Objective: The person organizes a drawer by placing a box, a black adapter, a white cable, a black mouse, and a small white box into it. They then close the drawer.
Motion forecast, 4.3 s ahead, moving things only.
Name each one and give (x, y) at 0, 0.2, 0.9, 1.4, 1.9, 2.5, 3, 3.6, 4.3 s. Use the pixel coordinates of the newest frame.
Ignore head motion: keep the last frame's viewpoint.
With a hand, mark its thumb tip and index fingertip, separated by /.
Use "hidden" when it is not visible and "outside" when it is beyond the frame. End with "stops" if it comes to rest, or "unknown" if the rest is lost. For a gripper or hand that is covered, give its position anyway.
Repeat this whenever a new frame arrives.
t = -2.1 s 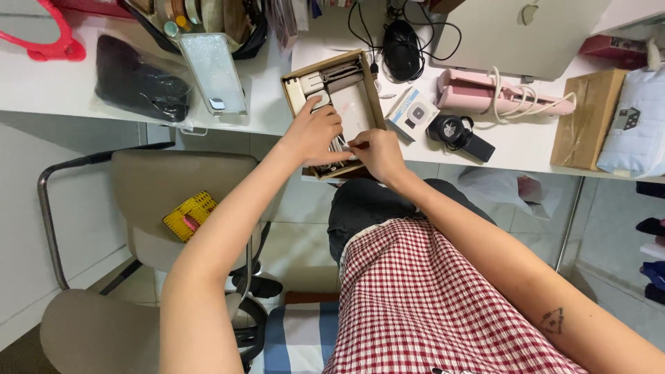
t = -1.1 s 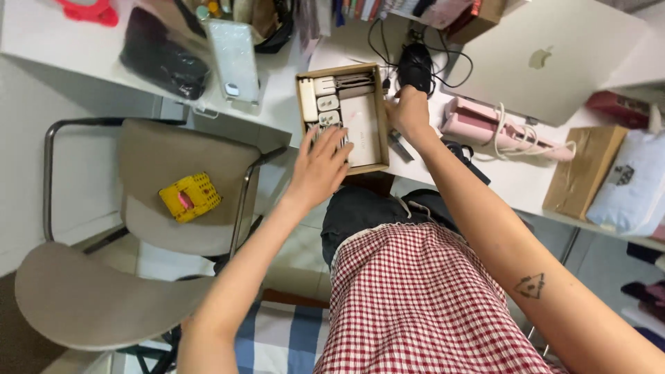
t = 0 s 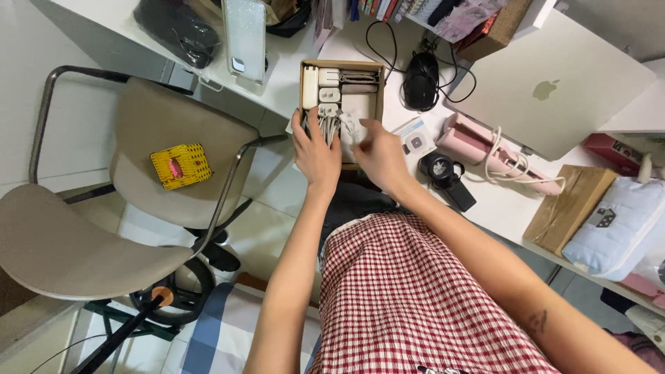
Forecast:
white coiled cable: (351, 130) (340, 125) (339, 125) (334, 127) (327, 125) (324, 125) (330, 137) stops
left hand: (333, 135)/(315, 110) (332, 134)/(314, 109) (335, 146)/(333, 120) (331, 146)/(328, 122) (319, 156)/(317, 111) (317, 160)/(316, 114) (349, 156)/(345, 141) (394, 195)/(390, 173) (404, 175)/(399, 142)
right hand: (357, 150)/(361, 124) (344, 148)/(344, 133) (341, 132)/(344, 127) (341, 122)/(344, 114) (343, 121)/(335, 109) (334, 131)/(331, 128) (451, 147)/(456, 130) (435, 79)/(466, 62) (404, 94)/(432, 66)

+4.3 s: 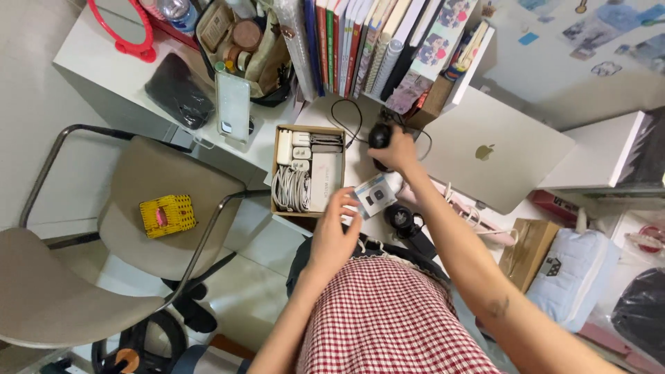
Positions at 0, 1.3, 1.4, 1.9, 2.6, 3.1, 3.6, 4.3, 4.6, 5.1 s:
black wired mouse: (380, 141) (318, 132) (281, 153) (193, 149) (286, 161) (340, 182) (351, 144) (382, 226) (326, 138) (350, 169)
left hand: (359, 219)/(352, 190) (285, 95)/(329, 103) (253, 116)/(293, 121) (170, 167)/(205, 125) (302, 171)/(291, 135) (333, 173)/(331, 146) (351, 156)/(328, 126) (359, 232)/(372, 192) (319, 153)/(303, 128) (355, 183)/(338, 156)
right hand: (369, 151)/(394, 129) (371, 212)/(365, 198) (439, 184)/(437, 178) (588, 155)/(580, 172) (493, 207)/(491, 153) (399, 213)/(405, 206) (360, 195)/(361, 177) (405, 131)/(386, 124) (352, 203)/(362, 193) (394, 215)/(392, 216)

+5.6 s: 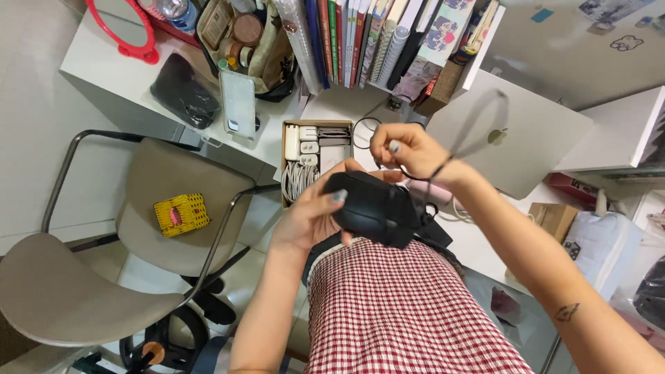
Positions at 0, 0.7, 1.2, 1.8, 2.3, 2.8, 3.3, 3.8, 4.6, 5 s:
black wired mouse: (372, 209) (347, 213) (275, 130) (337, 165) (370, 147) (359, 160) (364, 146) (346, 128) (396, 206) (333, 132)
left hand: (346, 194)/(365, 168) (324, 196)/(335, 161) (230, 135)/(245, 125) (313, 139)/(345, 137) (358, 152)/(348, 134) (369, 179)/(357, 132) (350, 169)/(349, 104) (345, 126)/(344, 124) (383, 223)/(382, 136) (325, 151)/(325, 125)
right hand: (385, 139)/(375, 155) (412, 114)/(418, 132) (412, 192)/(420, 204) (436, 191)/(429, 170) (372, 186)/(370, 197) (415, 194)/(419, 191) (376, 164)/(376, 162) (376, 203)/(386, 202) (399, 156)/(405, 133) (362, 204)/(364, 188)

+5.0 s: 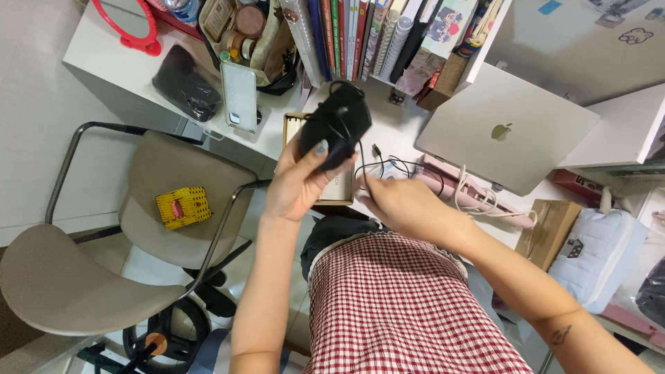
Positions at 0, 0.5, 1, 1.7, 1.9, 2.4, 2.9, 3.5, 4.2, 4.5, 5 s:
black wired mouse: (335, 128) (354, 166) (383, 182) (359, 167) (380, 210) (348, 135) (328, 140) (388, 223) (335, 141) (346, 152) (368, 152)
left hand: (326, 147)/(326, 121) (353, 175)/(353, 156) (367, 203)/(371, 131) (358, 193)/(355, 155) (373, 232)/(389, 185) (347, 168)/(330, 122) (330, 148)/(327, 140) (376, 243)/(404, 170) (340, 155)/(335, 130) (351, 174)/(335, 139) (366, 174)/(356, 136)
right hand: (364, 201)/(365, 185) (419, 219)/(416, 212) (388, 144)/(382, 148) (424, 197)/(420, 193) (428, 206)/(420, 196) (378, 173)/(375, 159) (405, 206)/(396, 201) (433, 186)/(430, 176) (380, 192)/(388, 185) (419, 214)/(419, 201) (473, 186)/(472, 188)

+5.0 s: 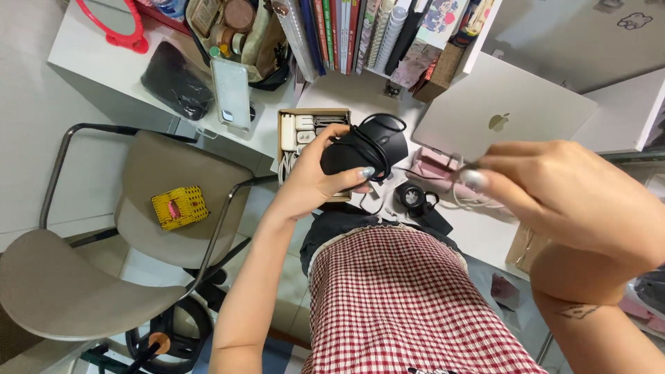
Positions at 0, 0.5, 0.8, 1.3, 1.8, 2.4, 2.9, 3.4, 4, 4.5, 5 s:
black wired mouse: (364, 150) (363, 121) (389, 191) (394, 139) (357, 120) (312, 87) (383, 149) (422, 188) (330, 109) (426, 232) (319, 113)
left hand: (362, 173)/(351, 133) (364, 153)/(350, 114) (379, 217)/(389, 166) (383, 161)/(383, 116) (348, 128)/(362, 131) (320, 96)/(298, 75) (387, 168)/(380, 135) (404, 213)/(412, 155) (334, 119)/(325, 110) (404, 253)/(426, 194) (319, 123)/(317, 117)
right hand: (472, 183)/(471, 184) (398, 209)/(393, 202) (440, 210)/(456, 205) (399, 119)/(387, 109) (400, 168)/(402, 156) (481, 171)/(472, 159) (586, 35)/(574, 55) (379, 88)/(382, 80) (417, 183)/(423, 188) (428, 182)/(428, 168) (382, 175)/(372, 163)

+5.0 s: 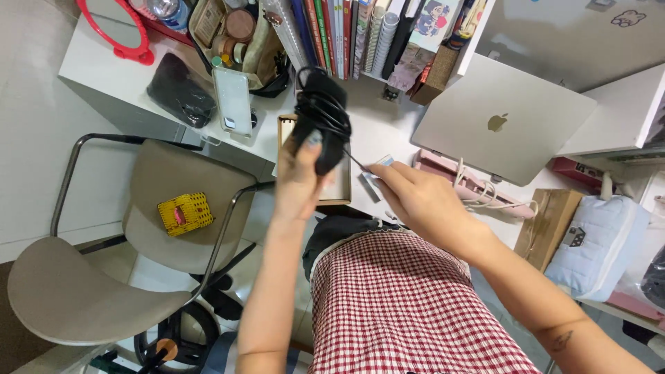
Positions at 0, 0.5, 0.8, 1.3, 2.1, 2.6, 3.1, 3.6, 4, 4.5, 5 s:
black wired mouse: (320, 122) (347, 150) (411, 261) (320, 151) (385, 243) (352, 211) (339, 189) (328, 174) (341, 173) (336, 165) (331, 140)
left hand: (320, 132)/(318, 126) (352, 164)/(342, 135) (388, 273)/(416, 223) (317, 164)/(311, 139) (378, 270)/(380, 222) (358, 223)/(331, 201) (331, 213)/(312, 194) (313, 206)/(301, 189) (312, 206)/(302, 189) (309, 206)/(303, 189) (317, 162)/(292, 134)
right hand: (382, 182)/(372, 170) (469, 258)/(460, 245) (454, 167)/(444, 157) (381, 205)/(371, 196) (392, 193)/(390, 191) (380, 197)/(360, 205) (335, 186)/(343, 188) (315, 179)/(337, 171) (331, 172)/(347, 154) (327, 167)/(332, 143) (324, 148)/(312, 132)

